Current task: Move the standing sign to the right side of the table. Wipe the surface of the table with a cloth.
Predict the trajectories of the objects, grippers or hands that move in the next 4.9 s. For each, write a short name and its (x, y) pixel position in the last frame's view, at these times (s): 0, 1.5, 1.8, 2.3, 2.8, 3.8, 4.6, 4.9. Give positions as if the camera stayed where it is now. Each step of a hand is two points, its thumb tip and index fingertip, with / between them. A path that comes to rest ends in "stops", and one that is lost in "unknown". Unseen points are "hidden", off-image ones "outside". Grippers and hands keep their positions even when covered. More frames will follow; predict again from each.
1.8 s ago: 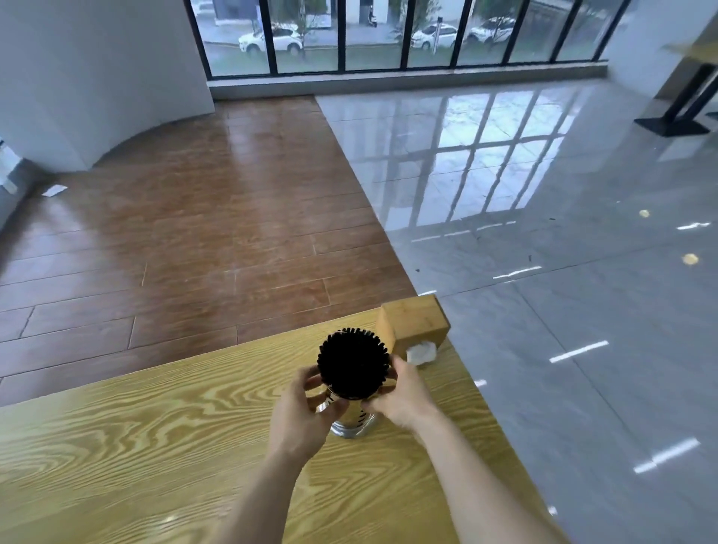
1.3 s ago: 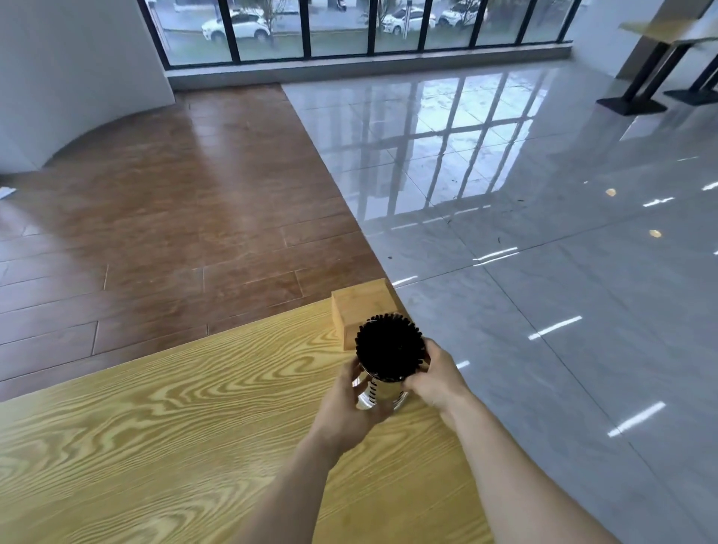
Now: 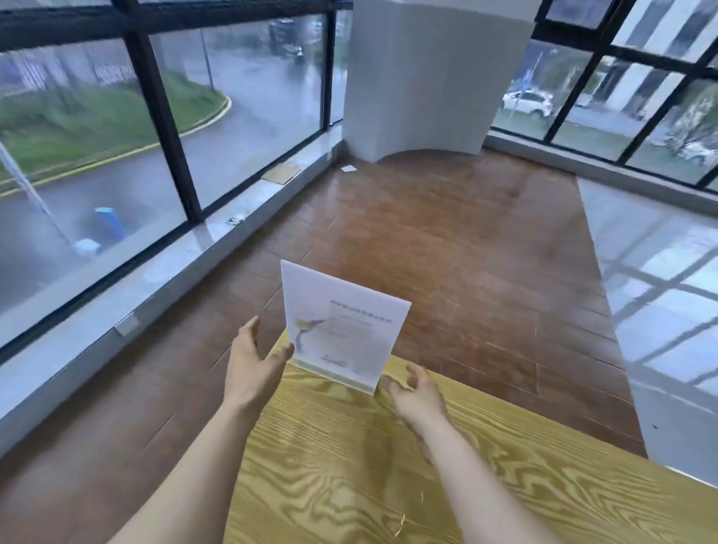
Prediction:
white acrylic standing sign: (340, 329) outside outside outside outside outside stops
left hand: (292, 346)/(259, 319) outside outside outside outside outside outside outside
right hand: (382, 374)/(405, 362) outside outside outside outside outside outside outside

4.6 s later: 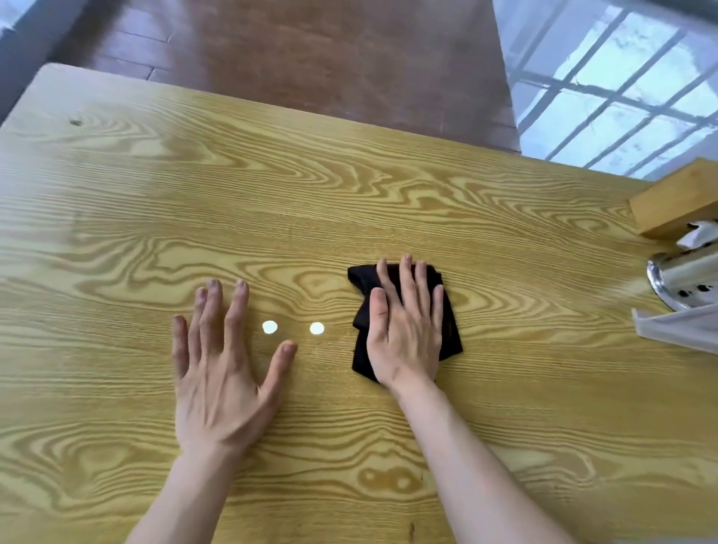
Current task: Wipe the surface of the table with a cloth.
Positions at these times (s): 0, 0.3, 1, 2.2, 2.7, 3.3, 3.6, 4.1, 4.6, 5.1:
black folded cloth: (402, 320) (381, 336) (351, 274) (350, 350) (366, 381) (296, 278) (282, 302) (328, 381) (367, 445) (343, 424)
left hand: (285, 339)/(237, 282) (284, 344)/(236, 285) (281, 339)/(232, 283) (264, 337)/(216, 286) (275, 338)/(226, 287) (253, 331)/(208, 282) (259, 324)/(227, 277) (299, 413)/(276, 354) (339, 489)/(320, 412) (380, 493)/(338, 375)
right hand: (380, 287)/(385, 256) (340, 323)/(362, 279) (335, 246)/(331, 223) (312, 357)/(330, 302) (320, 385)/(354, 332) (254, 271)/(266, 231) (231, 324)/(236, 275) (276, 414)/(282, 352) (325, 479)/(342, 407) (448, 453)/(476, 376)

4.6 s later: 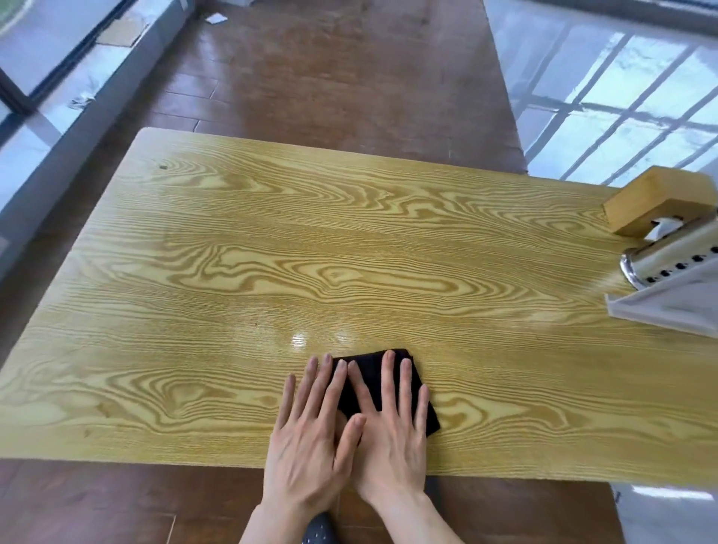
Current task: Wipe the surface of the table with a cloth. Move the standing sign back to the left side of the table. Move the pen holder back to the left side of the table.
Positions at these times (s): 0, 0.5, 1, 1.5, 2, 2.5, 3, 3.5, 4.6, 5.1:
metal holder with black sticks: (673, 252) (673, 252) (673, 252) (673, 252) (673, 252) (673, 252) (673, 252) (673, 252) (673, 252) (709, 254)
white acrylic standing sign: (673, 301) (673, 301) (673, 301) (673, 301) outside (517, 196) (208, 84) (131, 35) hidden hidden
black folded cloth: (381, 398) (362, 383) (362, 383) (362, 383) (362, 383) (362, 383) hidden hidden hidden hidden
left hand: (358, 414)/(343, 362) (382, 377)/(355, 315) (682, 319)/(618, 256) outside outside (510, 187)/(475, 139) (111, 63)/(94, 22) (63, 37)/outside (562, 222)/(530, 201) outside
right hand: (347, 417)/(360, 363) (437, 377)/(462, 327) (687, 355)/(693, 316) outside outside (637, 203)/(635, 184) (267, 73)/(270, 58) (193, 41)/(204, 30) (639, 272)/(638, 265) outside

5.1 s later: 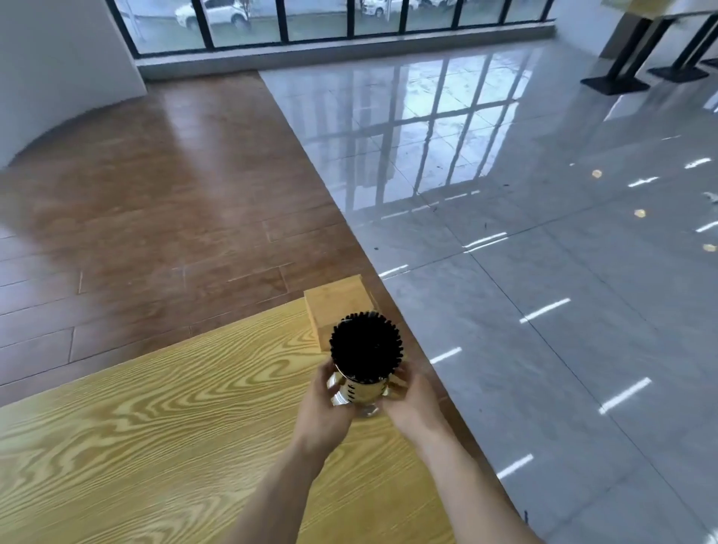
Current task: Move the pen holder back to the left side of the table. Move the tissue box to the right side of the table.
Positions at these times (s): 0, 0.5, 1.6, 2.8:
metal holder with black sticks: (365, 363) (236, 376) (134, 380) (134, 380)
wooden tissue box: (337, 308) (337, 308) (337, 308) (335, 328)
left hand: (365, 408)/(342, 360) (222, 425)/(212, 377) (211, 403)/(205, 389) (308, 307)/(305, 304)
right hand: (367, 403)/(383, 363) (257, 407)/(262, 368) (276, 389)/(278, 386) (353, 295)/(358, 287)

